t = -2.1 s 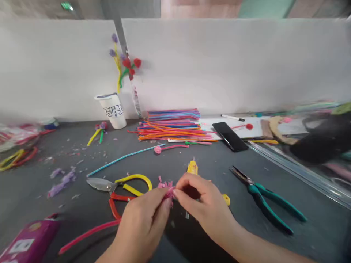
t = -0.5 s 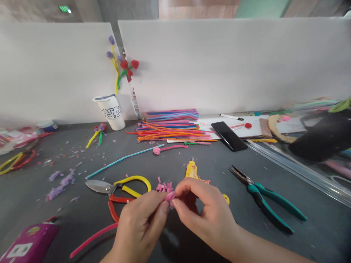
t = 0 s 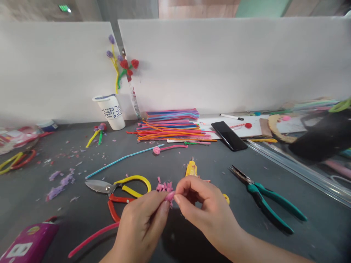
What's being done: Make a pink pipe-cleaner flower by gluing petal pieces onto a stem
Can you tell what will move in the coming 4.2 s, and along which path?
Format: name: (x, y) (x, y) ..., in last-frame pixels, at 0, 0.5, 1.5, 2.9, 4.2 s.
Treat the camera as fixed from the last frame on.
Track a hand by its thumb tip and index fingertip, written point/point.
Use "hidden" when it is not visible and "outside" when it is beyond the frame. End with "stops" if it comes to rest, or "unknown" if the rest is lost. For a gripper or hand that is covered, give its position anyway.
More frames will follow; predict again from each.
pink pipe-cleaner flower stem: (169, 197) (169, 198) (152, 186) (144, 180) (145, 180)
yellow hot glue gun: (191, 171) (191, 171) (190, 178) (195, 192) (192, 193)
left hand: (167, 202)/(174, 211) (168, 201)/(175, 211) (151, 185)/(158, 203) (144, 180)/(144, 197) (145, 179)/(145, 198)
right hand: (179, 198)/(180, 204) (178, 197)/(179, 206) (186, 184)/(184, 187) (185, 204)/(187, 216) (182, 204)/(188, 218)

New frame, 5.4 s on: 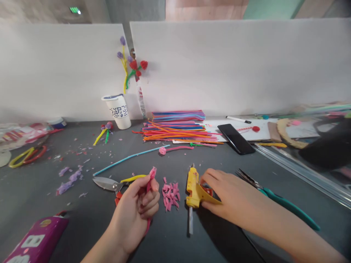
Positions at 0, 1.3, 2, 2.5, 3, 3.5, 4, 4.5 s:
pink pipe-cleaner flower stem: (151, 176) (160, 182) (165, 185) (168, 188) (165, 184) (166, 185) (169, 187) (172, 191)
yellow hot glue gun: (194, 188) (196, 179) stops
left hand: (152, 176)/(154, 191) (160, 183)/(161, 199) (164, 184)/(179, 189) (168, 187)/(175, 210) (165, 184)/(169, 205) (166, 184)/(173, 205) (168, 188)/(174, 209) (172, 190)/(178, 211)
right hand: (206, 196)/(205, 193) (189, 188)/(185, 196) (192, 190)/(191, 192) (190, 193)/(179, 195) (192, 186)/(179, 190) (190, 194)/(181, 186) (191, 185)/(185, 183) (181, 203)/(188, 211)

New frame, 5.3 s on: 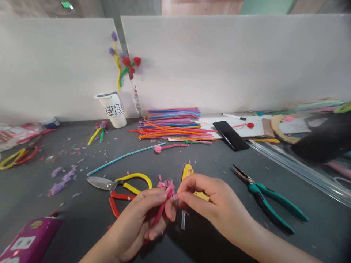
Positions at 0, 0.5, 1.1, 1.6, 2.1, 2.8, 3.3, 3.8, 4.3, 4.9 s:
pink pipe-cleaner flower stem: (168, 194) (171, 199) (171, 200) (173, 202) (174, 204) (174, 204) (175, 204) (175, 205) (173, 208) (171, 197)
left hand: (167, 192)/(172, 216) (171, 198)/(170, 222) (171, 200)/(166, 227) (172, 201)/(167, 228) (173, 205)/(170, 231) (175, 205)/(172, 233) (175, 205)/(172, 234) (175, 205)/(171, 235) (170, 208)/(186, 205) (171, 198)/(173, 224)
right hand: (179, 193)/(183, 204) (181, 200)/(185, 208) (179, 199)/(184, 206) (181, 199)/(185, 206) (182, 202)/(181, 210) (182, 203)/(181, 211) (183, 202)/(182, 210) (182, 206)/(182, 215) (195, 205)/(186, 208) (188, 196)/(180, 192)

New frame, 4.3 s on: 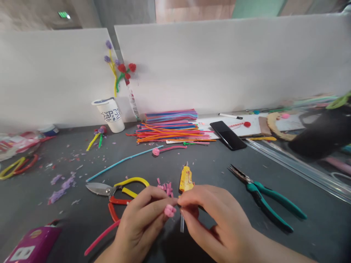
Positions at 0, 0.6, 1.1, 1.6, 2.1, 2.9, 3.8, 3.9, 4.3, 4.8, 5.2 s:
pink pipe-cleaner flower stem: (169, 211) (167, 200) (169, 196) (170, 199) (170, 200) (168, 200) (169, 202) (169, 202) (169, 201) (168, 203) (165, 202)
left hand: (167, 212)/(182, 208) (167, 201)/(171, 228) (169, 202)/(171, 213) (167, 205)/(168, 216) (167, 205)/(168, 219) (165, 199)/(168, 217) (168, 199)/(172, 217) (168, 198)/(172, 217) (169, 205)/(171, 220) (169, 205)/(172, 220) (165, 202)/(168, 224)
right hand: (190, 208)/(180, 211) (184, 199)/(176, 195) (183, 193)/(177, 198) (179, 196)/(179, 201) (181, 197)/(182, 205) (180, 200)/(180, 206) (178, 201)/(176, 209) (178, 201)/(176, 208) (178, 201)/(176, 208) (179, 203)/(176, 213) (178, 207)/(173, 207)

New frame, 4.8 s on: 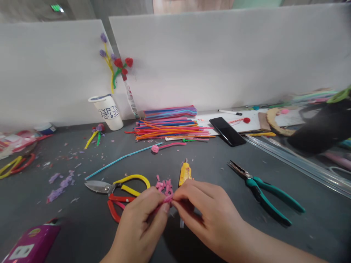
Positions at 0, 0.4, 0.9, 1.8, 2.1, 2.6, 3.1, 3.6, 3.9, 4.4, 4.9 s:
pink pipe-cleaner flower stem: (167, 199) (164, 199) (168, 202) (165, 210) (169, 222) (174, 221) (174, 221) (173, 215) (172, 213) (170, 214) (164, 207)
left hand: (168, 202)/(171, 216) (164, 198)/(167, 220) (171, 202)/(174, 224) (168, 206)/(166, 234) (172, 226)/(178, 238) (167, 224)/(181, 212) (165, 223)/(182, 209) (168, 215)/(183, 212) (169, 217)/(186, 222) (166, 217)/(181, 222) (164, 208)/(168, 231)
right hand: (178, 200)/(175, 209) (177, 204)/(172, 203) (175, 205)/(178, 214) (180, 206)/(177, 209) (184, 213)/(178, 220) (191, 218)/(181, 224) (188, 213)/(180, 225) (185, 225)/(176, 221) (179, 217)/(173, 217) (182, 221)/(174, 221) (179, 213)/(166, 209)

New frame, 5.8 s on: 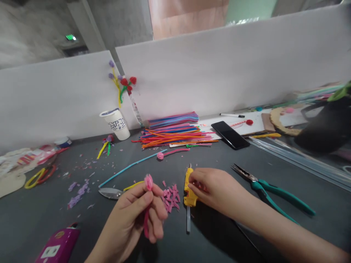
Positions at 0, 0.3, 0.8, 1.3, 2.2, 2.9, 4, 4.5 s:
pink pipe-cleaner flower stem: (149, 186) (152, 184) (138, 177) (158, 188) (152, 188) stops
yellow hot glue gun: (190, 188) (195, 190) (195, 190) (191, 189) (196, 203) stops
left hand: (155, 189)/(161, 194) (156, 184)/(156, 182) (134, 158)/(134, 159) (164, 188)/(165, 188) (155, 188)/(160, 194) stops
right hand: (190, 183)/(192, 191) (161, 226)/(157, 218) (156, 226)/(138, 236) (206, 194)/(204, 191) (181, 213)/(185, 224) (181, 213)/(183, 228) (180, 210)/(179, 225) (185, 209)/(186, 225)

